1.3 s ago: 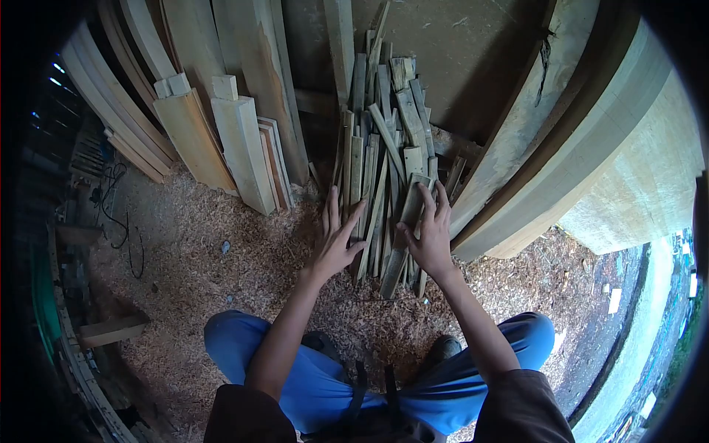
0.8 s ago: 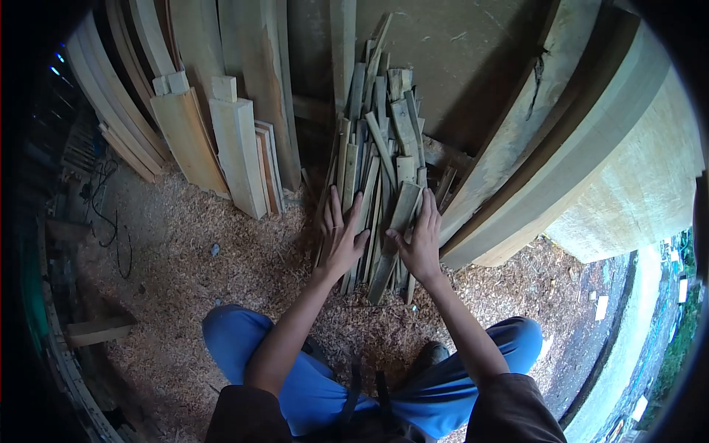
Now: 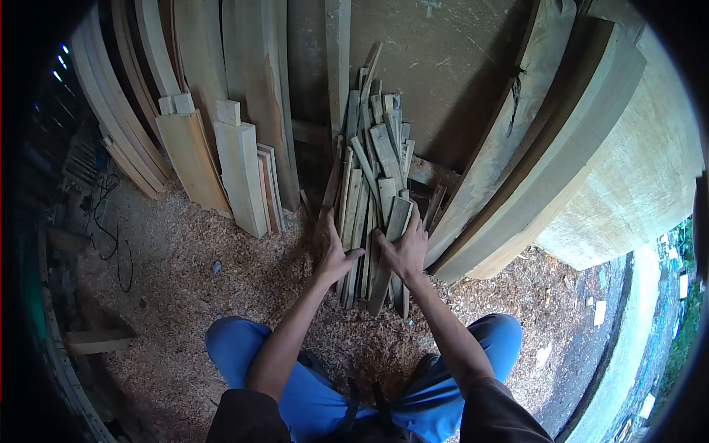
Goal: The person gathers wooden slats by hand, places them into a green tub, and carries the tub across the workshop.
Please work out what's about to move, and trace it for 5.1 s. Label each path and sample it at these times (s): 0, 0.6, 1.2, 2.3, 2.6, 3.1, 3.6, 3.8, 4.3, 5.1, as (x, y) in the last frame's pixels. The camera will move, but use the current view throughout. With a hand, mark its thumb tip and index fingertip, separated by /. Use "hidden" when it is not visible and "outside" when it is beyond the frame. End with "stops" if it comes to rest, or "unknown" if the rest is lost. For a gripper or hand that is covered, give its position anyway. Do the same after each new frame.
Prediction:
right hand: (378, 235)/(416, 200) (362, 237)/(417, 198) unknown

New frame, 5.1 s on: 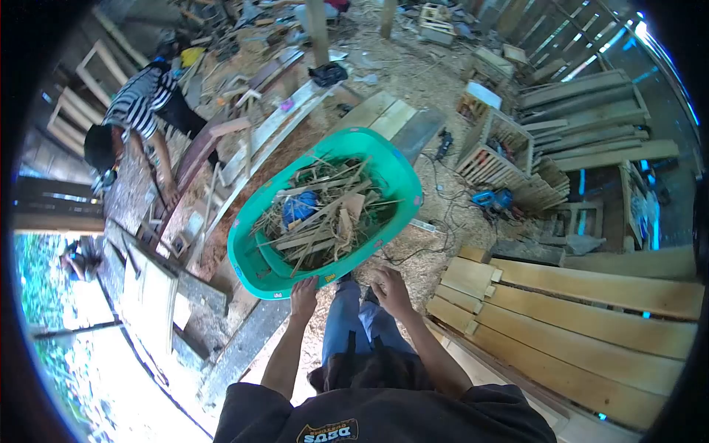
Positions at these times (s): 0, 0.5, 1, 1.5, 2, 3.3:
green plastic tub of wood scraps: (325, 213) (315, 225) (314, 222) (318, 223) (315, 244) (293, 326)
left hand: (315, 289)/(315, 275) (326, 298)/(318, 277) (363, 257)/(355, 235) (387, 264)/(374, 245) (355, 305)/(350, 294) (304, 390)/(285, 390)
right hand: (372, 285)/(373, 269) (370, 263)/(372, 246) (396, 238)/(399, 219) (399, 198)/(390, 175) (400, 238)/(388, 214) (319, 286)/(288, 276)

